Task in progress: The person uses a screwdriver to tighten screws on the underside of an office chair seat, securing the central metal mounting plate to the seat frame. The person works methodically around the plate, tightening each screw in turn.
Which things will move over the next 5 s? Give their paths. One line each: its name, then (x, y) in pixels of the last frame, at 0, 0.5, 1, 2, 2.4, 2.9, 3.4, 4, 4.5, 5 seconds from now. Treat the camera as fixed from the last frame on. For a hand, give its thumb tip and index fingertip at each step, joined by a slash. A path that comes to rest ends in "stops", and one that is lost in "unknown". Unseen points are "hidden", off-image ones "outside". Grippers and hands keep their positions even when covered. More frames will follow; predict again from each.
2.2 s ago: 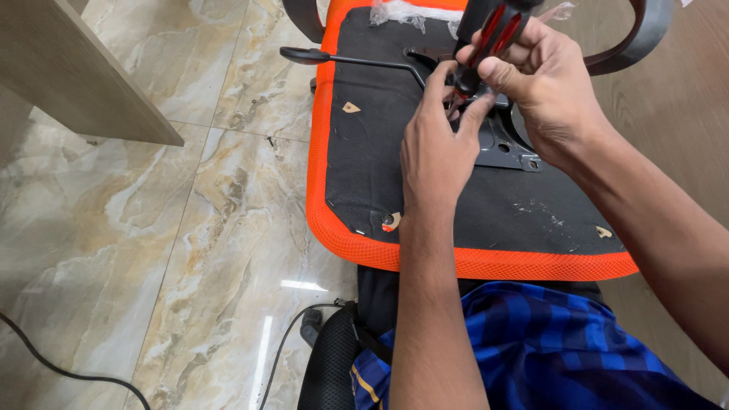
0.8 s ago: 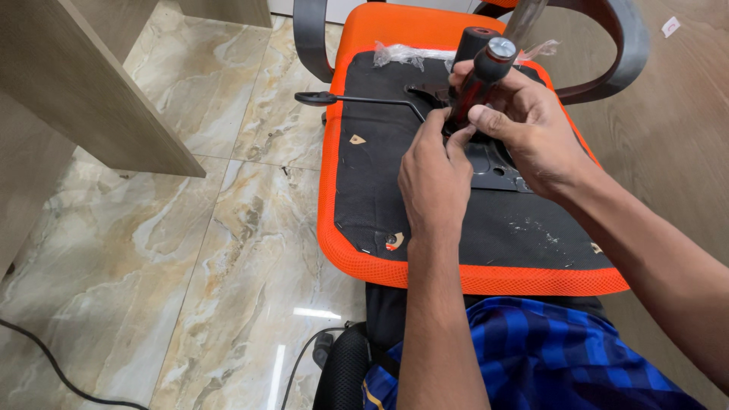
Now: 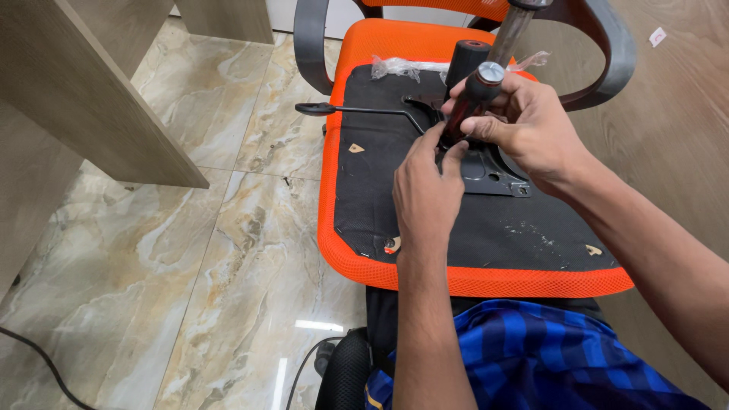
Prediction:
red and black screwdriver: (468, 106) (478, 103) (477, 105) (464, 104) (483, 100) (484, 99) (479, 94) (487, 98) (475, 95) (475, 90)
left hand: (464, 140)/(448, 122) (465, 141)/(458, 124) (460, 143)/(453, 122) (437, 172)/(442, 158) (438, 175)/(440, 160) (443, 167)/(440, 152) (443, 168)/(440, 156) (440, 172)/(436, 157) (437, 177)/(435, 163) (435, 186)/(434, 163)
right hand: (464, 125)/(459, 90) (465, 125)/(457, 96) (465, 133)/(457, 103) (458, 145)/(446, 116) (450, 138)/(461, 118) (456, 134)/(467, 102) (454, 129)/(469, 101) (459, 134)/(466, 109) (451, 135)/(460, 110) (461, 127)/(456, 102)

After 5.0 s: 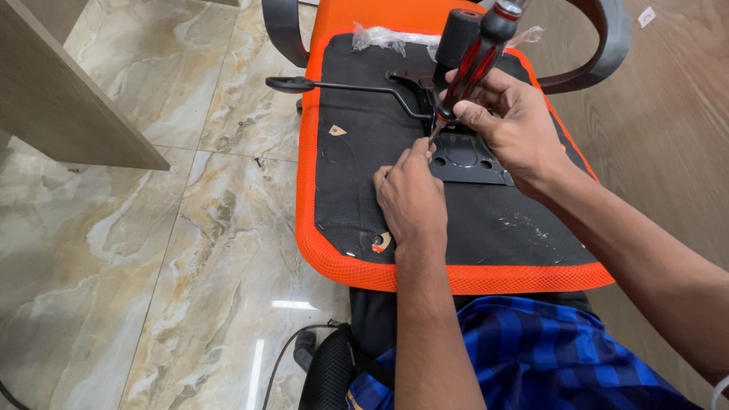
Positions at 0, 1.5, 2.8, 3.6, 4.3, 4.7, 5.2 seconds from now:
red and black screwdriver: (473, 66) (474, 74) (473, 75) (471, 76) (480, 80) (472, 80) (461, 76)
left hand: (424, 172)/(424, 146) (426, 164)/(426, 140) (425, 161)/(426, 159) (431, 157)/(428, 156) (429, 155)/(424, 144) (426, 156)/(422, 145) (422, 164)/(421, 151)
right hand: (456, 108)/(451, 79) (447, 108)/(444, 75) (463, 104)/(452, 77) (445, 115)/(454, 83) (437, 117)/(454, 85) (445, 113)/(443, 90) (454, 116)/(442, 83)

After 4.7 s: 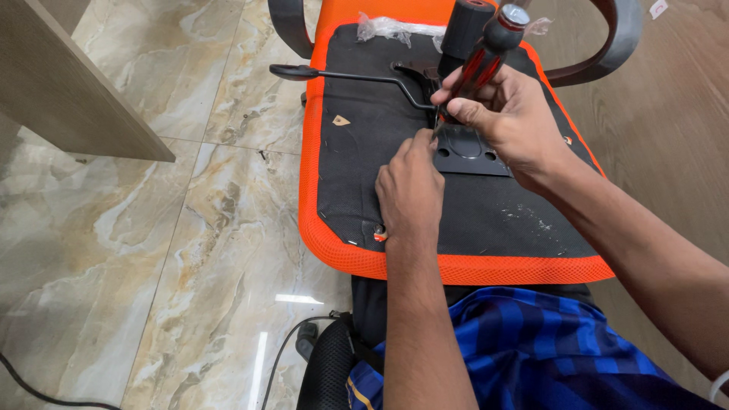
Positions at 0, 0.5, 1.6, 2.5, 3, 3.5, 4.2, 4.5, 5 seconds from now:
red and black screwdriver: (478, 71) (467, 66) (489, 64) (487, 69) (467, 66) stops
left hand: (431, 148)/(427, 138) (426, 156)/(426, 143) (428, 164)/(427, 141) (428, 156)/(426, 142) stops
right hand: (450, 103)/(448, 80) (459, 106)/(448, 73) (458, 100)/(457, 68) (459, 100)/(455, 82) (458, 92)/(446, 69) (449, 91)/(442, 72) (449, 87)/(446, 71) (454, 87)/(445, 63) (449, 92)/(444, 72)

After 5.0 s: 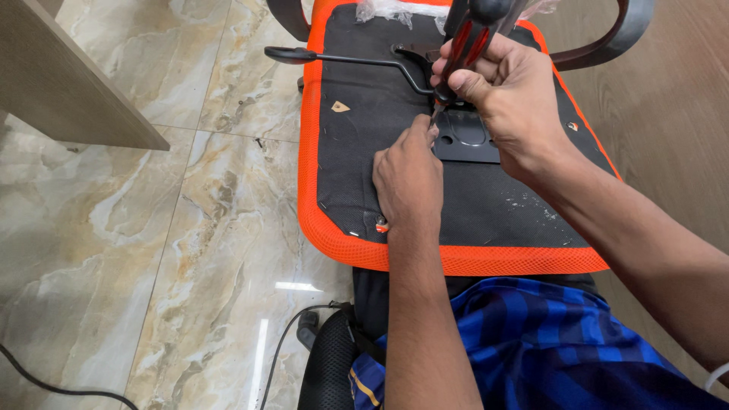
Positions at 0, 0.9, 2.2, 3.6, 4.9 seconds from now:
red and black screwdriver: (466, 48) (467, 55) (653, 65) (651, 44) (669, 19)
left hand: (427, 140)/(426, 126) (433, 134)/(426, 126) (570, 150)/(565, 135) (558, 172)/(565, 150) (621, 71)/(623, 45)
right hand: (450, 76)/(445, 55) (453, 70)/(451, 45) (636, 64)/(644, 57) (637, 39)/(645, 35) (646, 39)/(648, 22)

